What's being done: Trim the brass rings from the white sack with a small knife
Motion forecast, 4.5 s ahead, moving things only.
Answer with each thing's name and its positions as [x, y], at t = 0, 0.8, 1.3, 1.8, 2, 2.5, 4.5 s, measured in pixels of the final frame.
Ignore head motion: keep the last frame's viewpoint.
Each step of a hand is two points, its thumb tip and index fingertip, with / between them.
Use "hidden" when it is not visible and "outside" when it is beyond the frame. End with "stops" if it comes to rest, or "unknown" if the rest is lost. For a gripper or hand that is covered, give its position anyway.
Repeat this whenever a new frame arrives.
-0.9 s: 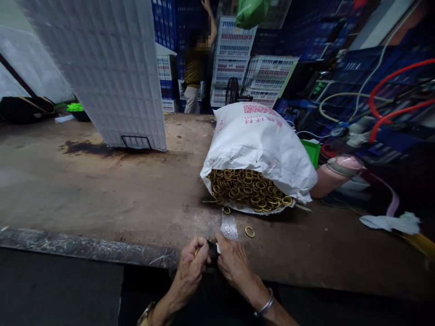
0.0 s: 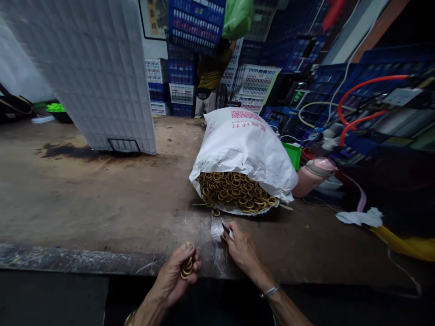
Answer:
small knife: [228, 232] [213, 231] [209, 236] [206, 248] [205, 248] [223, 218] [213, 228]
brass ring: [225, 236] [200, 247] [197, 246] [190, 250] [190, 251] [191, 254] hidden
brass ring: [215, 212] [215, 212] [215, 212] [215, 212] [215, 212] [215, 212] [203, 231]
left hand: [194, 246]/[192, 251] [199, 248]/[203, 254] [200, 245]/[198, 258] [197, 246]/[194, 256] [196, 247]/[194, 258] [192, 245]/[197, 260] [205, 231]/[201, 242]
right hand: [227, 232]/[225, 233] [201, 235]/[200, 243] [199, 237]/[202, 249] [211, 256]/[201, 253] [211, 257]/[200, 253] [222, 221]/[222, 219] [204, 226]/[203, 231]

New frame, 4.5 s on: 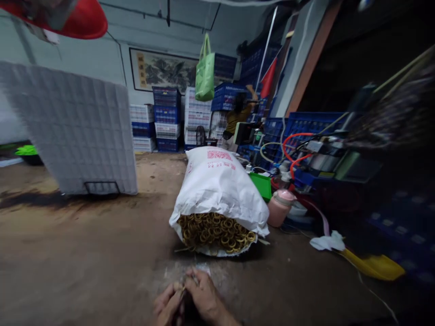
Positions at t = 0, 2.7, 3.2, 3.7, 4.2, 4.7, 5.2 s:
small knife: [195, 279] [260, 250] [265, 232] [257, 229] [253, 228] [238, 224] [231, 221]
white sack of brass rings: [217, 199] [217, 199] [222, 199] [219, 199] [217, 196] [212, 192] [209, 190]
heap of brass rings: [215, 233] [215, 233] [218, 229] [217, 231] [213, 229] [202, 225] [196, 232]
right hand: [186, 277]/[185, 284] [254, 247]/[256, 241] [255, 229]/[262, 222] [252, 226]/[251, 225] [248, 223]/[246, 225] [235, 220]/[233, 223] [227, 218]/[226, 220]

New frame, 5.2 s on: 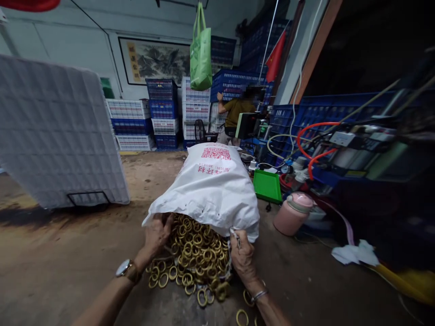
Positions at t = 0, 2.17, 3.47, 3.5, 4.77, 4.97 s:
small knife: [237, 239] [208, 253] [204, 262] [204, 262] outside outside
heap of brass rings: [195, 255] [189, 289] [185, 304] [186, 303] stops
brass ring: hidden hidden hidden hidden [241, 318] outside
left hand: [171, 215]/[170, 214] [194, 232]/[192, 223] [161, 284]/[164, 278] [160, 286]/[163, 279] outside outside
right hand: [233, 235]/[231, 237] [202, 253]/[206, 239] [201, 264]/[201, 252] [201, 265]/[200, 254] outside/[263, 325] outside

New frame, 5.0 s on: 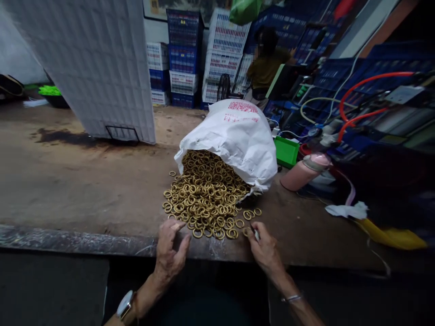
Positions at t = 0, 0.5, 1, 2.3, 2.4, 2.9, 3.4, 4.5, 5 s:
small knife: [256, 234] [222, 241] [218, 244] [220, 246] [228, 243] [225, 233] [227, 234] [225, 237] [222, 245]
brass ring: [247, 232] [206, 249] [205, 252] [208, 266] [210, 267] [200, 263] hidden hidden hidden
brass ring: hidden hidden hidden hidden hidden hidden [221, 237] [213, 235] [211, 241]
left hand: [188, 236]/[187, 224] [205, 256]/[212, 250] [210, 253]/[207, 258] [210, 268]/[207, 276] [211, 269]/[208, 276] [198, 251]/[198, 257] [204, 240]/[205, 251] [214, 237]/[211, 243] [211, 242]/[209, 248]
right hand: [247, 230]/[248, 230] [209, 241]/[208, 245] [205, 243]/[206, 251] [228, 256]/[217, 246] [234, 249]/[223, 240] [225, 235]/[222, 229] [226, 235]/[222, 230] [215, 232]/[216, 241] [218, 244]/[213, 246]

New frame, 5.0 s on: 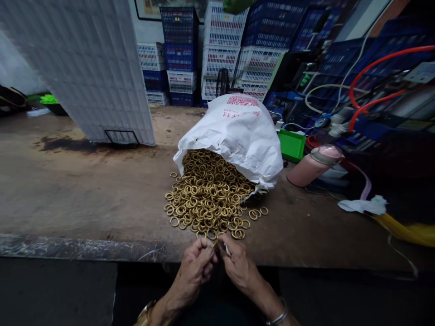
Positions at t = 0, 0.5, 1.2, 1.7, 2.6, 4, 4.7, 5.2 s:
small knife: [226, 249] [221, 254] [227, 236] [232, 238] [229, 237] [232, 244] [251, 223] [229, 248]
brass ring: [214, 244] [212, 249] [201, 259] hidden hidden hidden hidden hidden
brass ring: hidden hidden hidden [223, 240] [211, 239] [215, 264] [206, 266] hidden
brass ring: hidden hidden hidden hidden hidden hidden [254, 213] [215, 240]
left hand: [214, 246]/[212, 253] [214, 254]/[211, 263] [205, 255]/[208, 255] [213, 247]/[212, 248] [217, 246]/[215, 252] [214, 263]/[211, 269] [210, 249]/[213, 258] [214, 241]/[214, 248]
right hand: [223, 248]/[217, 250] [226, 259]/[215, 253] [228, 238]/[225, 232] [229, 238]/[227, 238] [215, 236]/[218, 245] [242, 254]/[230, 245] [252, 225]/[248, 223] [220, 242]/[220, 245]

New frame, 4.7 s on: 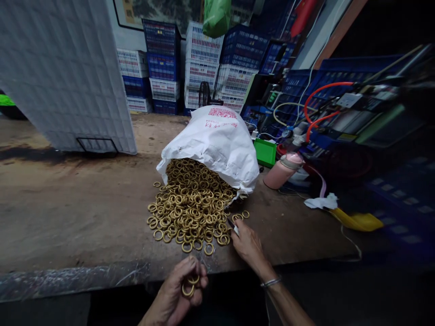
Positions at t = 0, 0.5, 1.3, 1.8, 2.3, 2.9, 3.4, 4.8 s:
small knife: [235, 228] [215, 256] [211, 249] [205, 260] [206, 254] [228, 231] [221, 240] [212, 246]
brass ring: [237, 218] [202, 250] [197, 255] [193, 255] [195, 263] [183, 278] hidden hidden
brass ring: hidden hidden hidden hidden hidden [223, 239] [206, 248] [196, 257]
left hand: [196, 260]/[199, 269] [200, 251]/[200, 258] [195, 253]/[195, 264] [194, 254]/[192, 265] [195, 264]/[192, 279] [190, 255]/[194, 258] [203, 255]/[203, 251] [193, 258]/[194, 268]
right hand: [236, 230]/[233, 228] [206, 251]/[206, 254] [201, 247]/[202, 256] [208, 268]/[197, 265] [216, 264]/[205, 255] [226, 232]/[223, 230] [209, 239]/[212, 247] [199, 245]/[198, 257]

